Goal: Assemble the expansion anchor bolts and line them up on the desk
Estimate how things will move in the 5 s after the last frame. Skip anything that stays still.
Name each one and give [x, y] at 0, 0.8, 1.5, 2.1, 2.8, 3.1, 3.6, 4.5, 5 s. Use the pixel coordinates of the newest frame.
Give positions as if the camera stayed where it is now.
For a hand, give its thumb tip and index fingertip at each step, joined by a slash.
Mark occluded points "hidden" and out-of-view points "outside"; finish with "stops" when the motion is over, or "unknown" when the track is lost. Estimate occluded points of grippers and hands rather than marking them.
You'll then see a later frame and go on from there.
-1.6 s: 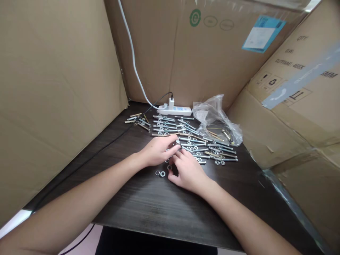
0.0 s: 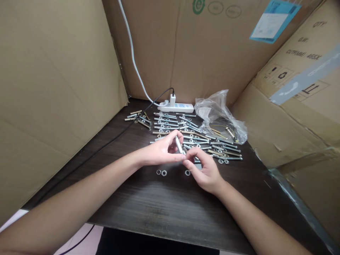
silver expansion anchor bolt with sleeve: [180, 146] [181, 152] [185, 151] [174, 141] [174, 142] [173, 142] [178, 144] stops
thin split lock washer: [159, 172] [159, 172] [159, 172] [159, 172] [156, 172] [167, 163] [188, 146] [186, 146] [185, 146]
left hand: [187, 159]/[183, 146] [185, 163]/[181, 152] [189, 161]/[193, 155] [179, 145]/[181, 140] [179, 146]/[182, 141] [178, 146]/[181, 141] [181, 149]/[184, 143] [181, 148]/[183, 143] [183, 151]/[186, 146]
right hand: [185, 161]/[188, 163] [187, 158]/[185, 162] [190, 155]/[187, 160] [160, 176]/[160, 172] [158, 176]/[155, 173] [161, 172]/[159, 173] [190, 147]/[188, 147] [189, 149]/[184, 147] [187, 150]/[182, 149]

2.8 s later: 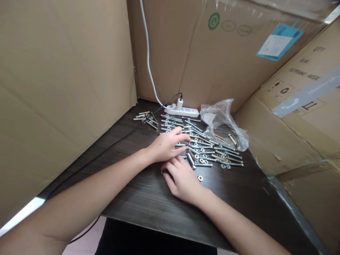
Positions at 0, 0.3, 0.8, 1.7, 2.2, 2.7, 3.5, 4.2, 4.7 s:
silver expansion anchor bolt with sleeve: [182, 144] [181, 143] [186, 146] [186, 146] [185, 148] [186, 150] [183, 144] [180, 138] [180, 136]
thin split lock washer: [163, 171] [174, 163] [195, 148] [193, 148] [192, 149] hidden hidden hidden hidden
left hand: [187, 148]/[190, 143] [186, 148]/[189, 143] [188, 150]/[191, 145] [188, 150]/[191, 146] [190, 153]/[193, 148] [190, 153]/[192, 149] [191, 153]/[191, 149] [187, 143]/[188, 140] [189, 139]/[188, 138]
right hand: [165, 175]/[162, 172] [169, 171]/[167, 172] [197, 149]/[194, 150] [196, 151]/[191, 149] [194, 152]/[189, 150] [193, 151]/[188, 150] [193, 151]/[190, 153] [182, 165]/[179, 164] [176, 171]/[175, 168]

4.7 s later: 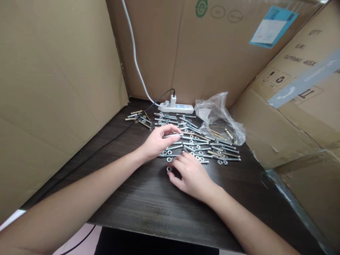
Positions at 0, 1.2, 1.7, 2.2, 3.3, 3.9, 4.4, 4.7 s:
silver expansion anchor bolt with sleeve: [172, 135] [180, 147] [181, 151] [180, 149] [181, 152] [181, 152] [180, 152] [182, 155]
wide silver washer: [169, 169] [181, 171] stops
left hand: [181, 137]/[181, 136] [184, 152]/[187, 148] [185, 155]/[188, 151] [185, 154]/[187, 150] [186, 157]/[189, 153] [185, 157]/[188, 154] [185, 157]/[189, 152] [185, 160]/[189, 156]
right hand: [171, 171]/[170, 169] [192, 153]/[187, 146] [192, 150]/[190, 156] [191, 155]/[189, 149] [192, 149]/[192, 162] [190, 151]/[190, 162] [189, 156]/[188, 152] [191, 151]/[191, 163]

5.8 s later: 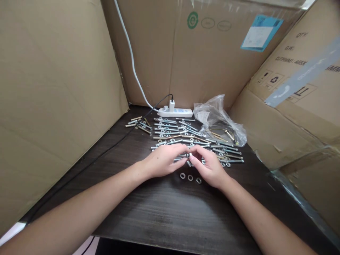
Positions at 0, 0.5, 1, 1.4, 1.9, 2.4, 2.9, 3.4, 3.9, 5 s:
right hand: [190, 157]/[188, 158] [192, 153]/[191, 164] [190, 153]/[193, 166] [189, 157]/[191, 163] [189, 156]/[189, 160] [190, 156]/[189, 160] [190, 155]/[190, 164] stops

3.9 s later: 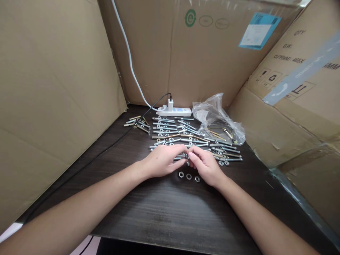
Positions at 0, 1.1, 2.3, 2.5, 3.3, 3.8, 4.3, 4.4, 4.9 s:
silver expansion anchor bolt with sleeve: [181, 156] [181, 156] [181, 157] [181, 156] [182, 157] [182, 156] [184, 156] [183, 154] [196, 143]
steel hex nut: [188, 155] [187, 155] [188, 156] [187, 155] [188, 156] [188, 155] [188, 155] [187, 153] [202, 138]
left hand: [186, 161]/[188, 157] [186, 161]/[187, 156] [187, 162]/[186, 157] [187, 161]/[184, 157] [186, 162]/[185, 158] [187, 162]/[186, 157] [185, 161]/[181, 162] [183, 159]/[180, 161] [181, 156]/[184, 152]
right hand: [189, 153]/[190, 162] [189, 152]/[190, 163] [190, 151]/[192, 165] [189, 152]/[190, 162] [188, 154]/[192, 165] [188, 153]/[191, 165] [187, 154]/[192, 166] [187, 153]/[190, 162] [200, 141]/[201, 141]

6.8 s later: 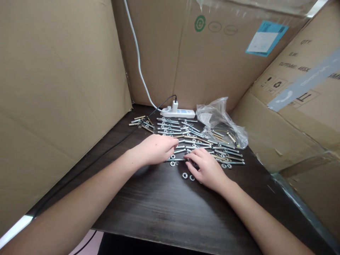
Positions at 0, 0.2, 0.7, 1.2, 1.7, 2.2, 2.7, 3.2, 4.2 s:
second silver expansion anchor bolt: [173, 160] [173, 160] [165, 160] [175, 149] [182, 154] [189, 148] [189, 149] stops
left hand: [175, 150]/[173, 153] [175, 149]/[174, 153] [156, 159]/[155, 159] [171, 151]/[168, 151] [180, 157]/[177, 156] [173, 158]/[174, 158] [172, 163]/[174, 163] [175, 161]/[173, 163] [176, 147]/[175, 152]
right hand: [189, 163]/[184, 160] [187, 161]/[183, 161] [182, 160]/[181, 160] [188, 155]/[186, 153] [187, 158]/[184, 154] [195, 153]/[192, 150] stops

